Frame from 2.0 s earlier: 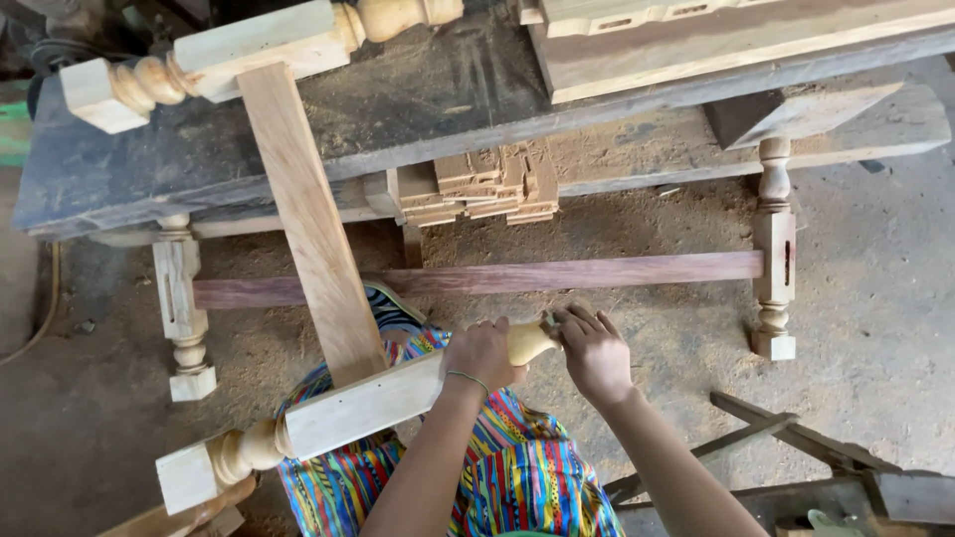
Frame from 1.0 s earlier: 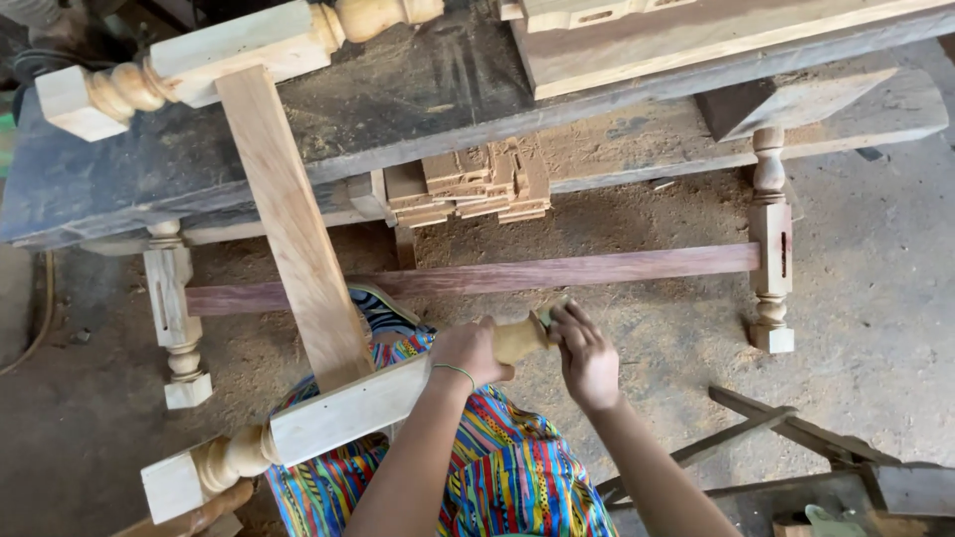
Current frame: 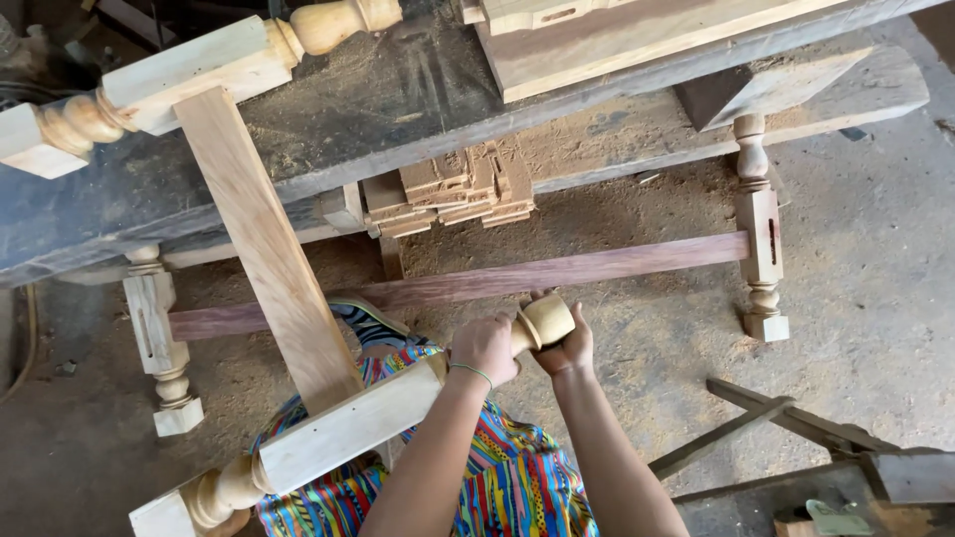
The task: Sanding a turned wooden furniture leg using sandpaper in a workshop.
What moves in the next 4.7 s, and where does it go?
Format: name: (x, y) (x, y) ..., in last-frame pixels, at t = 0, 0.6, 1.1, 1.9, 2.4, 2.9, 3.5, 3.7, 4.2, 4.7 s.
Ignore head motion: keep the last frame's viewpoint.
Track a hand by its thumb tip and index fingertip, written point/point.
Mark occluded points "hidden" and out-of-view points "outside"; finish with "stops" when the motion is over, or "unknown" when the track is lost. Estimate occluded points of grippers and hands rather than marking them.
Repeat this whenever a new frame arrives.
small dark piece of sandpaper: (549, 346) (554, 342) (564, 345) (558, 290) (552, 344) (529, 293) (528, 291) (548, 345) (555, 333) (565, 323)
left hand: (505, 349)/(500, 331) (516, 354)/(503, 334) (514, 356)/(505, 334) (514, 352)/(505, 329) (506, 345)/(503, 327) (513, 345)/(502, 319) (512, 344)/(500, 305) (512, 345)/(501, 294) (512, 342)/(499, 301) (500, 337)/(498, 305)
right hand: (585, 302)/(550, 293) (581, 299)/(553, 295) (583, 312)/(565, 303) (581, 289)/(562, 290) (587, 322)/(563, 308) (569, 318)/(552, 315) (542, 298)/(534, 304) (567, 314)/(552, 312) (588, 309)/(587, 312) (545, 312)/(581, 290)

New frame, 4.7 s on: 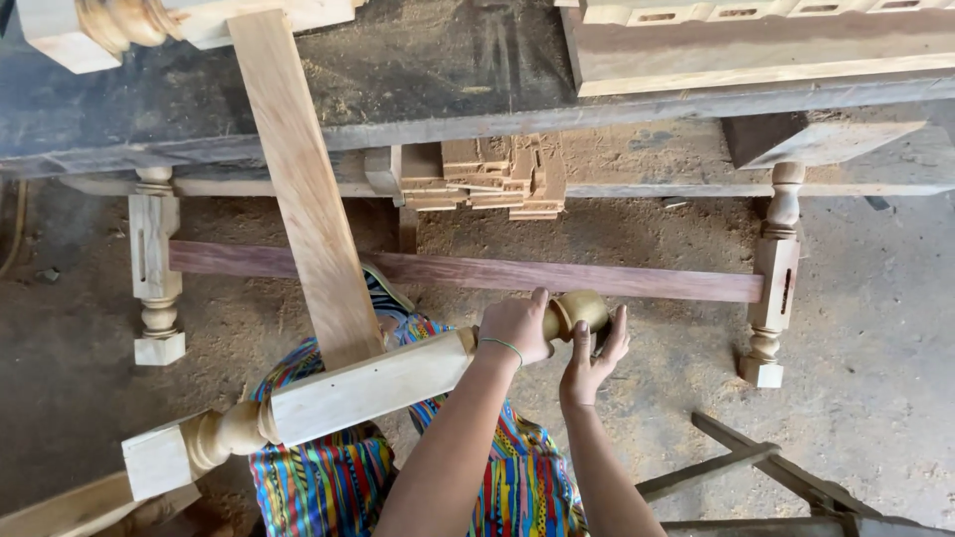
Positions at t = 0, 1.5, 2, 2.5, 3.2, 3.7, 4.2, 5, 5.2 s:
small dark piece of sandpaper: (600, 334) hidden (583, 281) (590, 286) (602, 295) (584, 319) (569, 339) stops
right hand: (582, 320)/(621, 304) (587, 281)/(584, 265) (582, 274)/(577, 272) (573, 279)/(569, 275) (610, 290)/(612, 280) (630, 303)/(595, 292) (615, 312)/(583, 288) (580, 290)/(590, 300) (599, 296)/(584, 283)

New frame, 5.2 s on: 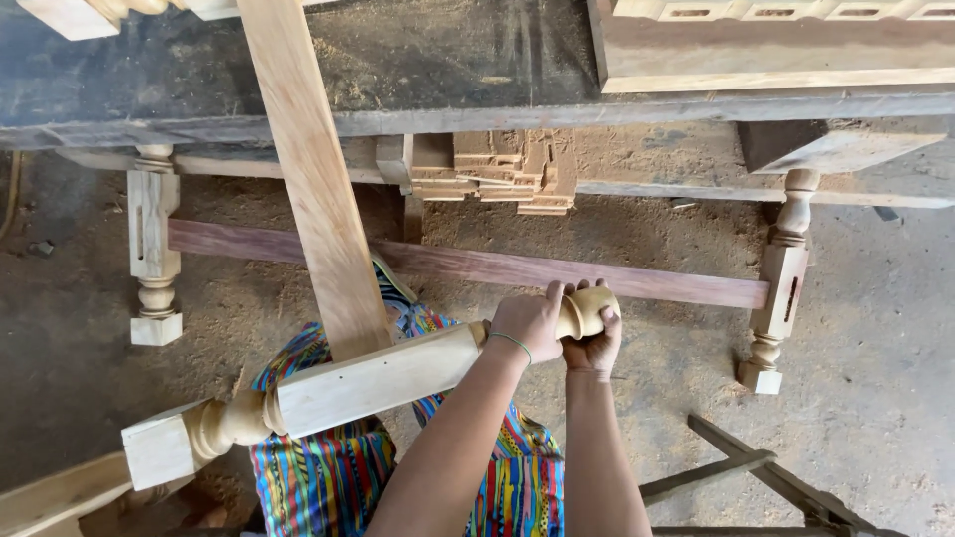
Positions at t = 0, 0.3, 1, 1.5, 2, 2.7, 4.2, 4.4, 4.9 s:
small dark piece of sandpaper: (576, 340) (578, 333) (597, 292) hidden hidden hidden hidden hidden hidden
left hand: (553, 337)/(551, 293) (551, 336)/(551, 280) (550, 337)/(552, 280) (549, 334)/(550, 272) (549, 333)/(547, 268) (547, 334)/(552, 259) (546, 338)/(544, 259) (555, 334)/(548, 251) (546, 292)/(520, 239)
right hand: (613, 298)/(596, 284) (601, 289)/(594, 294) (586, 283)/(590, 279) (576, 269)/(582, 277) (567, 270)/(574, 280) (559, 284)/(565, 287) (553, 285)/(564, 293) (535, 306)/(545, 313) (552, 313)/(549, 291)

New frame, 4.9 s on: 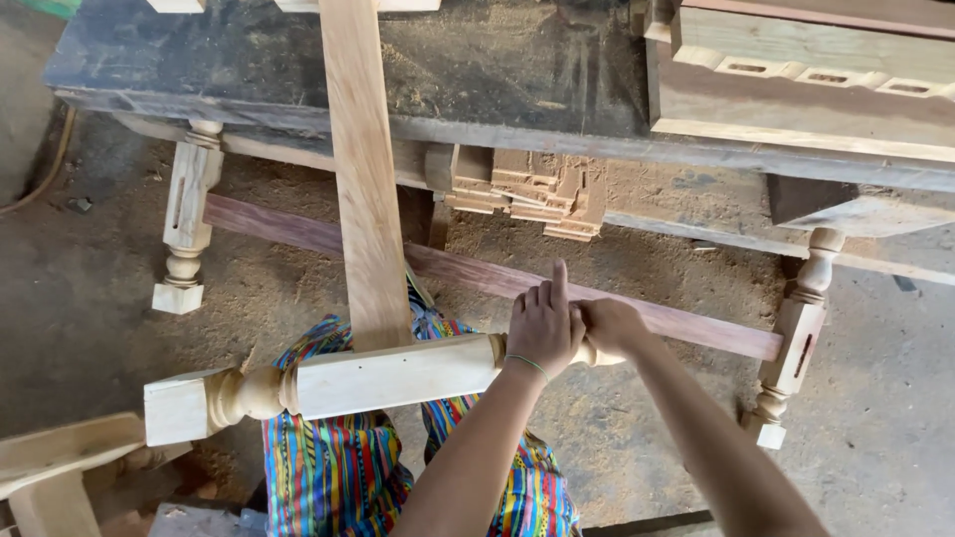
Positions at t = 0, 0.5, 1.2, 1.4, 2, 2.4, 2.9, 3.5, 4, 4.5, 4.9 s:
left hand: (574, 319)/(556, 264) (579, 318)/(565, 268) (581, 317)/(565, 267) (586, 322)/(567, 270) (593, 324)/(567, 271) stops
right hand: (574, 341)/(573, 319) (580, 338)/(584, 334) (584, 329)/(589, 321) (589, 331)/(591, 326) (590, 327)/(588, 321) (584, 331)/(586, 333) (564, 322)/(580, 342) (565, 327)/(579, 345) (583, 333)/(584, 335) (583, 345)/(584, 330) (576, 341)/(576, 350)

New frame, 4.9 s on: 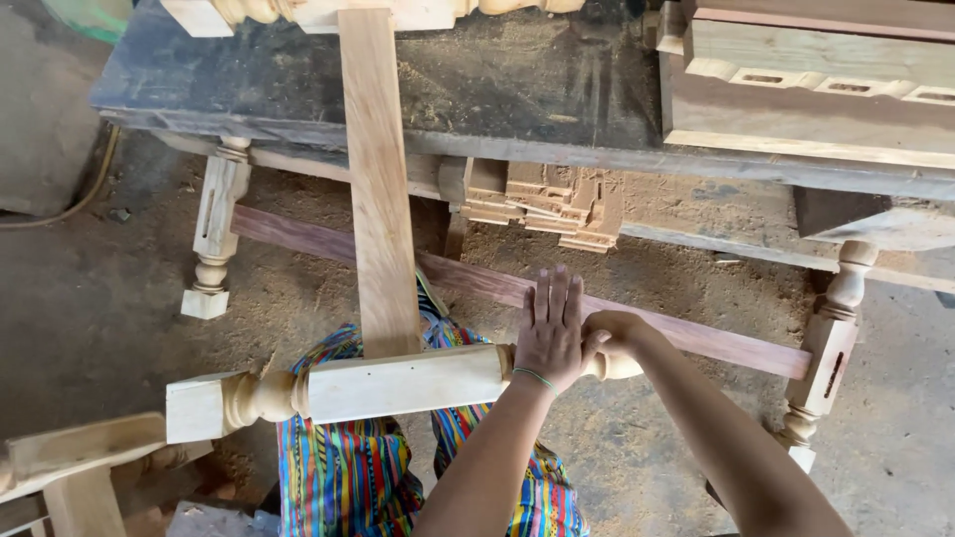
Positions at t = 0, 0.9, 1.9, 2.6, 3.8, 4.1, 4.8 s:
left hand: (607, 335)/(574, 279) (606, 333)/(574, 277) (607, 334)/(578, 279) (608, 335)/(584, 284) (582, 332)/(578, 310) (582, 327)/(579, 299) (590, 325)/(588, 289)
right hand: (587, 350)/(588, 358) (595, 352)/(593, 328) (600, 340)/(600, 333) (632, 334)/(623, 328) (646, 340)/(639, 316) (645, 331)/(628, 331) (642, 372)/(626, 370)

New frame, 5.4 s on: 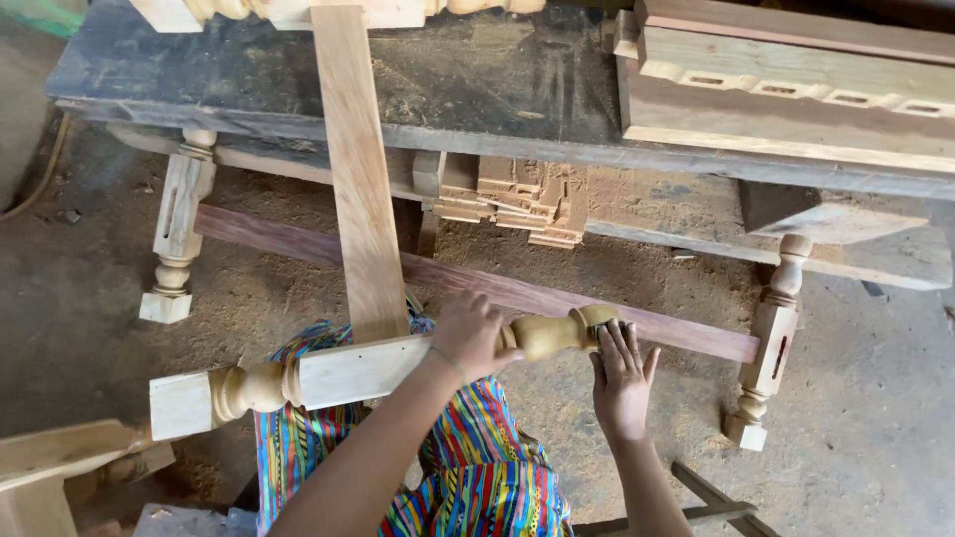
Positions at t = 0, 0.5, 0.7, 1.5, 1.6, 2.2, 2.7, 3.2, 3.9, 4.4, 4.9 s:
small dark piece of sandpaper: (609, 331) (551, 308) (551, 307) (548, 300) (547, 299) hidden hidden hidden (502, 311) (580, 400) hidden
left hand: (524, 351)/(496, 309) (485, 315)/(465, 344) (483, 313)/(465, 340) (485, 313)/(467, 335) (484, 310)/(465, 334) (483, 315)/(468, 333) (485, 315)/(470, 332) (481, 314)/(467, 310) (484, 314)/(467, 299) (487, 315)/(471, 317) (489, 315)/(473, 325)
right hand: (591, 351)/(599, 326) (549, 308)/(552, 297) (551, 321)/(548, 311) (558, 322)/(560, 306) (547, 309)/(550, 296) (536, 328)/(536, 316) (527, 337)/(527, 323) (520, 339)/(517, 333) (507, 326)/(509, 302) (587, 403)/(585, 390) (561, 307)/(583, 318)

